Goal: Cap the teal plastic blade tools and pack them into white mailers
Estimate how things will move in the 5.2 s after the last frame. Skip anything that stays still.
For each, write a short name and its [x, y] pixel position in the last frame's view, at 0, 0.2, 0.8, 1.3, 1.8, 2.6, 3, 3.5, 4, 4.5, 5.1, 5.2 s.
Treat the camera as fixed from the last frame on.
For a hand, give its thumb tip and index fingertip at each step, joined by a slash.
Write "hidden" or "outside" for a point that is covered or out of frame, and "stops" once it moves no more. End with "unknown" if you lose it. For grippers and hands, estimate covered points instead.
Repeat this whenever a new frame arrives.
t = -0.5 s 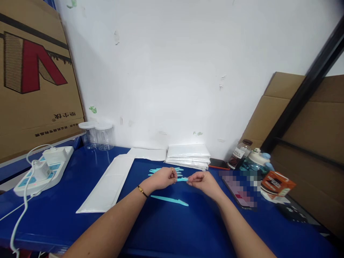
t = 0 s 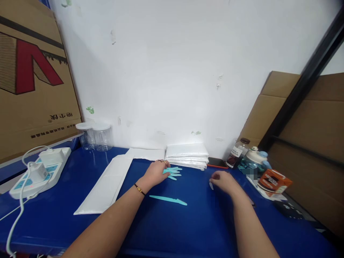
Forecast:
bunch of teal blade tools: [171, 172] [171, 172] [171, 172] [170, 172] [176, 177] [220, 219] [214, 205] hidden [241, 191] [228, 160] [212, 167] [208, 163]
teal blade tool: [168, 199] [172, 200] [176, 182] [174, 178] hidden hidden hidden hidden hidden hidden hidden hidden
white bubble mailer: [106, 185] [106, 185] [106, 185] [106, 185] [106, 185] [106, 185] [106, 185] [106, 185] [108, 182] [151, 199] [160, 201] [166, 202]
clear blade cap: [211, 186] [207, 183] [189, 183] hidden hidden hidden hidden hidden hidden hidden hidden hidden
left hand: [169, 175]/[170, 170] [173, 202]/[173, 192] [174, 183]/[172, 182] [174, 182]/[172, 170] [170, 181]/[170, 174] [198, 187]/[198, 178] [194, 190]/[195, 183] [202, 217]/[194, 207] [124, 184]/[106, 165] [145, 188]/[168, 186] [158, 202]/[176, 182] [163, 195]/[183, 185]
right hand: [211, 179]/[211, 179] [210, 186]/[211, 186] [190, 184]/[191, 185] [188, 178]/[186, 175] [195, 172]/[193, 170] [181, 183]/[179, 176] [181, 182]/[178, 176] [190, 191]/[194, 189] unknown

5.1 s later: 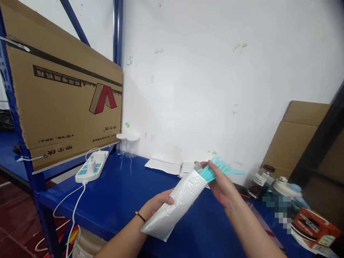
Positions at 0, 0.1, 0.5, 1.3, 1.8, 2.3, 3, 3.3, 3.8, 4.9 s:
bunch of teal blade tools: [213, 171] [211, 166] [207, 166] [199, 165] [185, 168] hidden hidden hidden hidden hidden
white bubble mailer: [176, 204] [181, 206] [191, 220] [186, 213] [185, 213] [191, 175] [185, 211] [188, 216] [204, 200] [202, 166]
stack of white mailers: [187, 170] [187, 170] [187, 170] [187, 170] [187, 170] [187, 170] [187, 170] [187, 170] [187, 170] [200, 172]
left hand: [174, 204]/[190, 193] [179, 200]/[197, 197] [194, 203]/[199, 191] [187, 190]/[192, 184] [187, 188]/[191, 183] [185, 173]/[188, 163] [181, 168]/[185, 166] [194, 179]/[191, 176] [187, 212]/[191, 205] [159, 175]/[161, 164]
right hand: [209, 161]/[201, 164] [203, 160]/[197, 163] [197, 165]/[192, 165] [190, 169]/[187, 168] [193, 162]/[187, 163] [203, 153]/[201, 156] [201, 177]/[197, 176] [198, 182]/[200, 186] [221, 176]/[219, 178] [219, 175]/[221, 175]

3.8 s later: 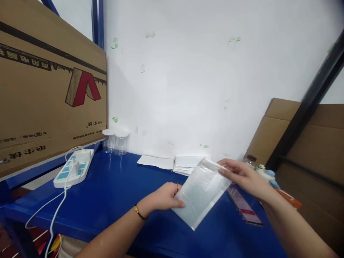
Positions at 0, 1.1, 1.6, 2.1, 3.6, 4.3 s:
white bubble mailer: [202, 193] [195, 159] hidden hidden hidden hidden
white bubble mailer: [156, 162] [155, 162] [135, 160] [145, 159] [202, 173] [159, 175]
stack of white mailers: [189, 165] [195, 167] [177, 161] [164, 157] [167, 155] [167, 155]
bunch of teal blade tools: hidden hidden hidden hidden [208, 192] [203, 186]
left hand: [186, 207]/[189, 199] [153, 171]/[154, 160] [138, 158]/[142, 157] [143, 156]/[155, 159] [186, 163]/[196, 158] [136, 178]/[150, 164]
right hand: [219, 170]/[216, 171] [210, 167]/[212, 166] [191, 167]/[190, 163] [167, 164]/[168, 158] [203, 176]/[200, 178] [215, 178]/[214, 188]

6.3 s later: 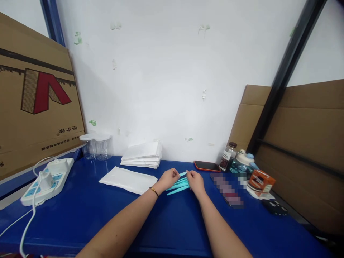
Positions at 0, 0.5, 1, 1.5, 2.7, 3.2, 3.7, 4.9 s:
white bubble mailer: [128, 180] [126, 180] [114, 183] [133, 165] [106, 180] stops
bunch of teal blade tools: [180, 185] [182, 193] [184, 193] [184, 193] [186, 187] [177, 193] [176, 189] [176, 189]
left hand: [180, 176]/[179, 178] [150, 194]/[153, 177] [119, 199]/[129, 172] [145, 178]/[151, 169] [197, 195]/[183, 177] [176, 194]/[177, 180] [169, 180]/[168, 180] [174, 184]/[172, 182]
right hand: [188, 171]/[188, 179] [189, 174]/[189, 179] [190, 174]/[188, 173] [193, 175]/[190, 173] [198, 168]/[195, 164] [184, 183]/[182, 183] [187, 180]/[186, 180] [194, 191]/[194, 190]

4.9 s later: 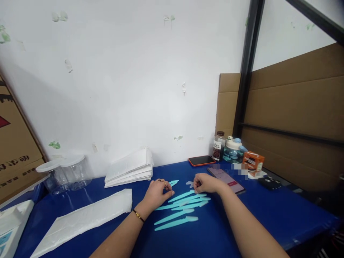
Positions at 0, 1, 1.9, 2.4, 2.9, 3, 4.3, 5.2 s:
teal blade tool: hidden hidden [177, 194] [167, 189] hidden hidden hidden hidden
teal blade tool: [174, 216] [174, 216] [174, 216] [174, 216] [174, 216] [174, 216] [176, 204] hidden
teal blade tool: [176, 223] [176, 223] [176, 223] [176, 223] [176, 223] [176, 223] [176, 223] [179, 206]
left hand: [174, 193]/[171, 191] [173, 198]/[172, 199] [172, 198]/[169, 200] [162, 193]/[160, 189] [160, 192]/[160, 193] [160, 191]/[159, 190] [173, 206]/[172, 207] [179, 209]/[176, 210]
right hand: [197, 193]/[196, 192] [191, 196]/[192, 196] [193, 195]/[193, 194] [189, 194]/[188, 191] [194, 186]/[194, 185] [196, 184]/[196, 183] [188, 207]/[189, 206] [188, 207]/[188, 207]

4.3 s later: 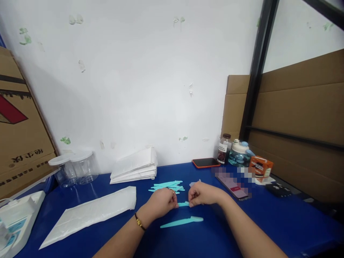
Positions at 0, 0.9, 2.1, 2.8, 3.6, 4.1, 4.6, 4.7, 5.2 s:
teal blade tool: [182, 222] [183, 206] hidden hidden hidden hidden hidden hidden hidden
teal blade tool: hidden hidden hidden hidden [172, 199] [176, 193] stops
clear blade cap: hidden hidden [199, 175] [183, 187] hidden hidden hidden hidden hidden
clear blade cap: hidden hidden hidden hidden [203, 193] [191, 187] [185, 191] stops
left hand: [177, 206]/[175, 207] [182, 209]/[179, 210] [168, 188]/[166, 189] [172, 190]/[170, 191] [168, 200]/[167, 200] [172, 197]/[170, 199] stops
right hand: [191, 208]/[192, 206] [192, 208]/[191, 208] [200, 179]/[199, 180] [185, 188]/[184, 189] [207, 193]/[206, 193] [193, 189]/[196, 189] [188, 192]/[189, 197] stops

